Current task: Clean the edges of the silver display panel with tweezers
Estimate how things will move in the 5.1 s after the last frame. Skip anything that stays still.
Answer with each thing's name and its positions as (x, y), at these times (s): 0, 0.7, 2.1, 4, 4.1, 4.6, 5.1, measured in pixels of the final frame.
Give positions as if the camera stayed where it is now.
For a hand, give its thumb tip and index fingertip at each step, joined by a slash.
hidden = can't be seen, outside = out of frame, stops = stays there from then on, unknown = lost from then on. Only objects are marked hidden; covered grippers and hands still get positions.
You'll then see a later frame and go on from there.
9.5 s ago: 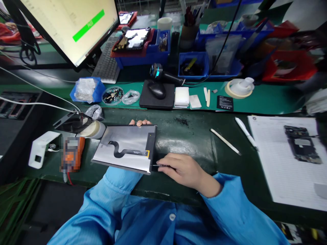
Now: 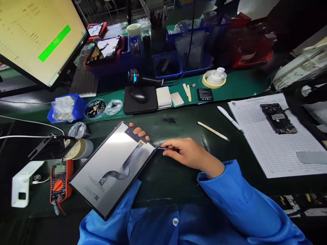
silver display panel with flex cable: (113, 170) (123, 174) (125, 177) hidden (102, 174) (99, 186) (100, 190)
metal tweezers: (168, 148) (166, 143) (167, 143) (158, 137) (156, 137) (158, 145) (160, 146)
cream plastic pry stick: (213, 131) (213, 131) (213, 131) (213, 131) (213, 131) (201, 131) (182, 138)
left hand: (119, 128)/(130, 125) (120, 136)/(132, 138) (113, 135)/(131, 137) unknown
right hand: (164, 151)/(160, 149) (165, 144)/(161, 146) (163, 145)/(159, 144) (168, 138)/(163, 137) (177, 135)/(173, 132) (203, 134)/(206, 136) (173, 143)/(173, 141)

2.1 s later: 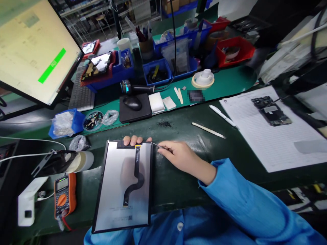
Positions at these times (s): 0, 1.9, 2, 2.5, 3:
silver display panel with flex cable: (124, 185) hidden (103, 185) (101, 197) (102, 201)
metal tweezers: (163, 147) (153, 142) (152, 142) (155, 151) (157, 151)
cream plastic pry stick: (208, 130) (208, 130) (208, 130) (196, 132) (176, 141)
right hand: (159, 150)/(156, 150) (163, 143)/(158, 142) (172, 139)/(168, 136) (198, 135)/(201, 136) (169, 146)/(169, 144)

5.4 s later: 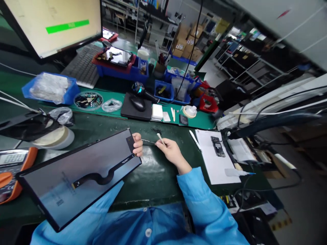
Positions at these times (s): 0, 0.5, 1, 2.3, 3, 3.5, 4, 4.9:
silver display panel with flex cable: hidden hidden (102, 179) (117, 178) (120, 181) (119, 180) (115, 182) (113, 180)
metal tweezers: hidden hidden (145, 134) (163, 151) stops
cream plastic pry stick: (161, 140) (181, 139) (191, 136) stops
right hand: (157, 142)/(156, 145) (180, 140)/(180, 137) (159, 127)/(152, 129) (149, 145)/(147, 152) (145, 152)/(144, 154) (145, 150)/(142, 150) stops

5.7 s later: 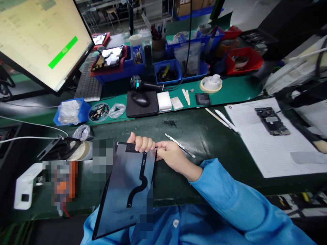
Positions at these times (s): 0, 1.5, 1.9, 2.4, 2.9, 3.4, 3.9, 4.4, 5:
silver display panel with flex cable: (128, 189) (132, 192) (127, 186) (120, 183) (106, 176) (105, 172) (106, 171) (106, 169) (107, 169)
metal tweezers: (180, 145) (180, 145) (180, 145) (172, 143) (159, 153) (158, 154) (158, 155) (157, 156) (159, 159)
left hand: (127, 130)/(136, 151) (131, 133)/(138, 154) (125, 130)/(134, 149) (126, 132)/(134, 142) (132, 133)/(136, 139) (133, 133)/(137, 141) (135, 133)/(138, 140) (136, 133)/(137, 142) (137, 133)/(139, 140)
right hand: (157, 152)/(151, 152) (158, 151)/(153, 151) (156, 151)/(150, 151) (174, 145)/(175, 146) (163, 153)/(157, 151) (161, 154)/(157, 153) (162, 153)/(157, 155) (162, 155)/(154, 157) (161, 159)/(157, 160)

